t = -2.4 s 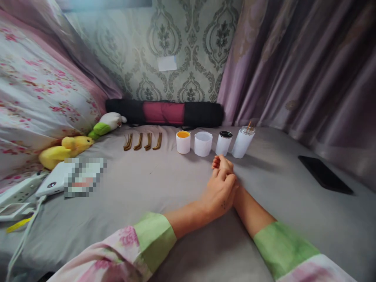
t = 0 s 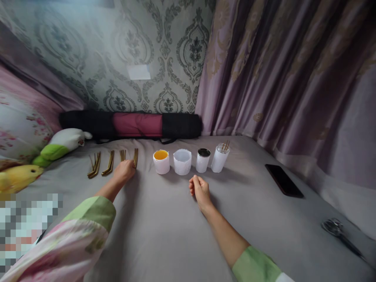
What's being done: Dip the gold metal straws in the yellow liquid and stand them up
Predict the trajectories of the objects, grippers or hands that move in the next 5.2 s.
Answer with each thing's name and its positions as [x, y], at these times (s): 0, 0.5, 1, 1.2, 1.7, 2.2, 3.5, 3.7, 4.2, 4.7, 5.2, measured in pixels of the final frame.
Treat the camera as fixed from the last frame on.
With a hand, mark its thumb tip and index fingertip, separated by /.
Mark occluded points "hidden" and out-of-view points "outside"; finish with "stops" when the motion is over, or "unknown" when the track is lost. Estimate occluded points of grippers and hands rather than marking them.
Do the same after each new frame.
gold metal straw: hidden hidden hidden hidden hidden [133, 157] [140, 163] [141, 165] [144, 170] [147, 171] [147, 172]
left hand: [134, 169]/[134, 168] [132, 168]/[134, 167] [131, 167]/[134, 167] [131, 168]/[134, 167] [132, 167]/[134, 166] [136, 165]/[137, 164] [145, 170]/[146, 169] [148, 172]/[148, 170] [153, 178]/[154, 175] [158, 180]/[161, 177] [158, 181]/[161, 177]

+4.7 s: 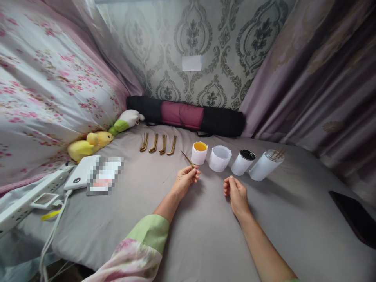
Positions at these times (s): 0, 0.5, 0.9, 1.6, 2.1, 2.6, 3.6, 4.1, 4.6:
gold metal straw: [188, 159] [188, 159] [189, 155] [207, 158] [216, 165] [218, 174] [224, 177] [231, 177] [232, 177]
left hand: [198, 170]/[199, 167] [197, 170]/[199, 168] [199, 175]/[202, 170] [203, 181]/[208, 177] [203, 182]/[209, 177] [204, 183]/[210, 179] [206, 184]/[210, 181] [206, 181]/[208, 180] [212, 183]/[214, 184]
right hand: [231, 177]/[226, 182] [231, 177]/[226, 182] [230, 177]/[225, 182] [229, 177]/[224, 181] [227, 178]/[222, 179] [221, 180]/[219, 175] [224, 178]/[219, 177] [228, 178]/[224, 176] [229, 178]/[225, 177]

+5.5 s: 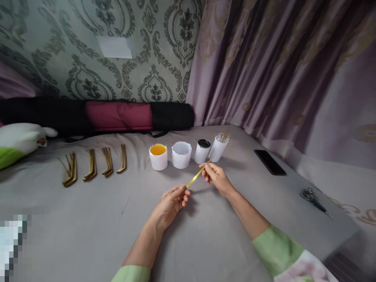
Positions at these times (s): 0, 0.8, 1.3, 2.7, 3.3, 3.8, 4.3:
gold metal straw: [198, 175] [201, 173] [208, 168] [241, 128] [235, 129] [230, 133] [227, 135]
left hand: [185, 188]/[187, 186] [185, 188]/[187, 186] [180, 184]/[185, 184] [177, 182]/[181, 183] stops
right hand: [206, 166]/[200, 168] [218, 157]/[212, 160] [231, 152]/[225, 155] [265, 112]/[258, 113] [247, 116]/[242, 118] [238, 124]/[232, 126] [233, 129]/[228, 130]

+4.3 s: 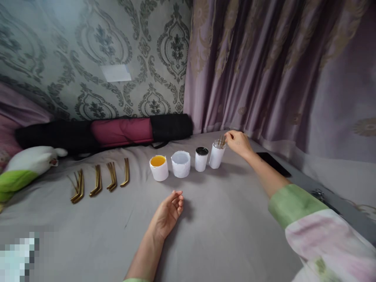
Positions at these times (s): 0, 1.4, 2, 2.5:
right hand: [228, 134]/[224, 136] [229, 137]/[226, 140] [235, 139]/[230, 141] [237, 148]/[235, 149]

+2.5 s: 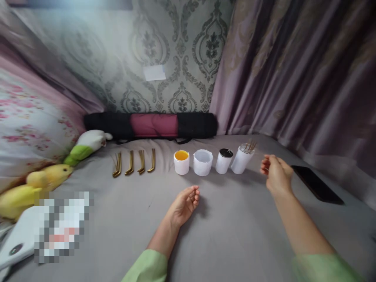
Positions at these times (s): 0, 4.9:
left hand: [194, 188]/[197, 187] [151, 170]/[154, 167]

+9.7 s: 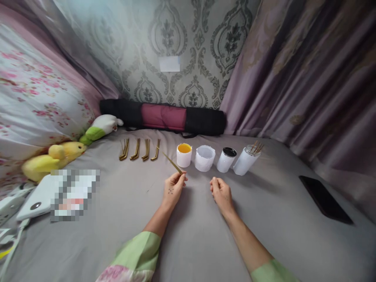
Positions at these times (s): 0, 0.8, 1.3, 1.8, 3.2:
gold metal straw: [175, 164] [189, 159] [202, 165] [215, 173] [217, 180]
left hand: [186, 175]/[187, 173] [191, 182]/[196, 177] [190, 183]/[196, 177] [191, 185]/[197, 178] [193, 185]/[197, 181]
right hand: [214, 178]/[211, 185] [214, 179]/[210, 185] [213, 179]/[209, 183] [210, 180]/[207, 180] [207, 183]/[205, 181]

